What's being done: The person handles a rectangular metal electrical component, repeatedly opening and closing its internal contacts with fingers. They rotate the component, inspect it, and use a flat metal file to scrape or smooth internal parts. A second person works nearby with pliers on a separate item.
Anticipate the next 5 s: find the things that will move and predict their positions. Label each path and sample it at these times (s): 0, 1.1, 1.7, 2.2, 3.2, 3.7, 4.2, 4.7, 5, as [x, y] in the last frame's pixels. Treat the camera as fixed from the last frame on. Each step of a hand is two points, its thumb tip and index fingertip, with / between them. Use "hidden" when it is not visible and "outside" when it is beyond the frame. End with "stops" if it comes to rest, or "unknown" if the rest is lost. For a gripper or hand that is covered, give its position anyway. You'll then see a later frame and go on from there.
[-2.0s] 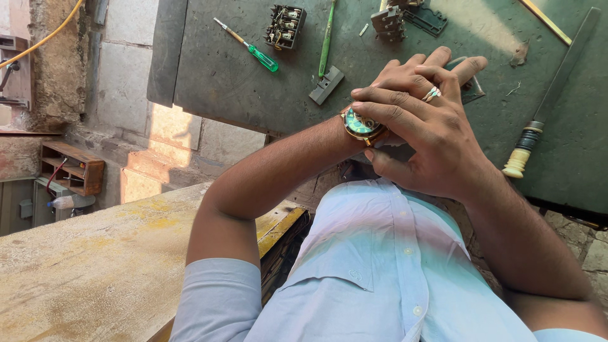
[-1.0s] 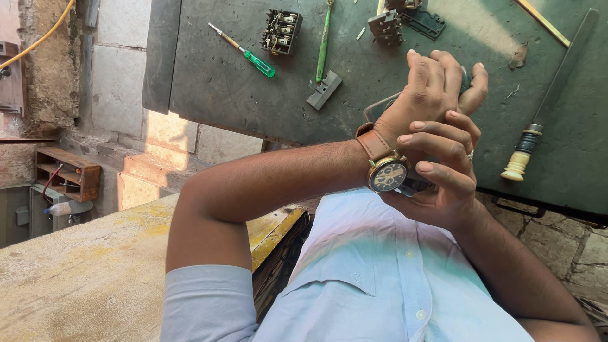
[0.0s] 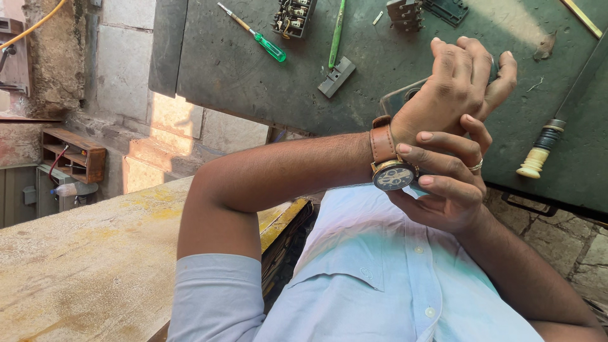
flat metal file with cream handle: [573, 87] [573, 87] [588, 88] [537, 174] [445, 198] [456, 194] [474, 159] [462, 150] [453, 152]
rectangular metal electrical component: [439, 105] [435, 100] [431, 91] [438, 94] [430, 106] [429, 103] [429, 99] [434, 98] [436, 102]
left hand: [468, 80]/[505, 47] [466, 95]/[499, 56] [485, 81]/[490, 44] [499, 80]/[496, 44] [498, 90]/[498, 60] unknown
right hand: [381, 182]/[423, 181] [487, 144]/[546, 129] [565, 92]/[596, 59] [509, 178]/[526, 155] [435, 181]/[450, 145] [441, 167]/[458, 128] [454, 134]/[461, 135] [450, 108]/[456, 112] [458, 109]/[458, 118]

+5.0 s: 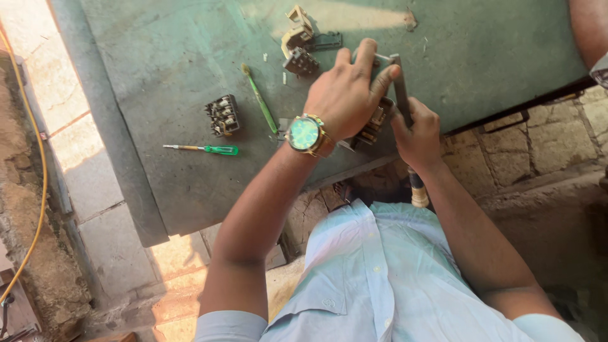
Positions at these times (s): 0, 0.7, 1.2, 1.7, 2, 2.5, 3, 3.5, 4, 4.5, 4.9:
flat metal file with cream handle: [407, 126] [424, 117] [425, 110] [424, 111] [419, 113] [419, 119] [417, 117] stops
rectangular metal electrical component: [366, 103] [382, 99] [383, 103] [386, 104] [383, 105] stops
left hand: [399, 64]/[373, 45] [405, 64]/[378, 49] [397, 63]/[369, 50] [395, 65]/[378, 41] [394, 69]/[387, 44] stops
right hand: [386, 96]/[392, 102] [398, 97]/[405, 96] [396, 96]/[400, 93] [395, 97]/[397, 94] stops

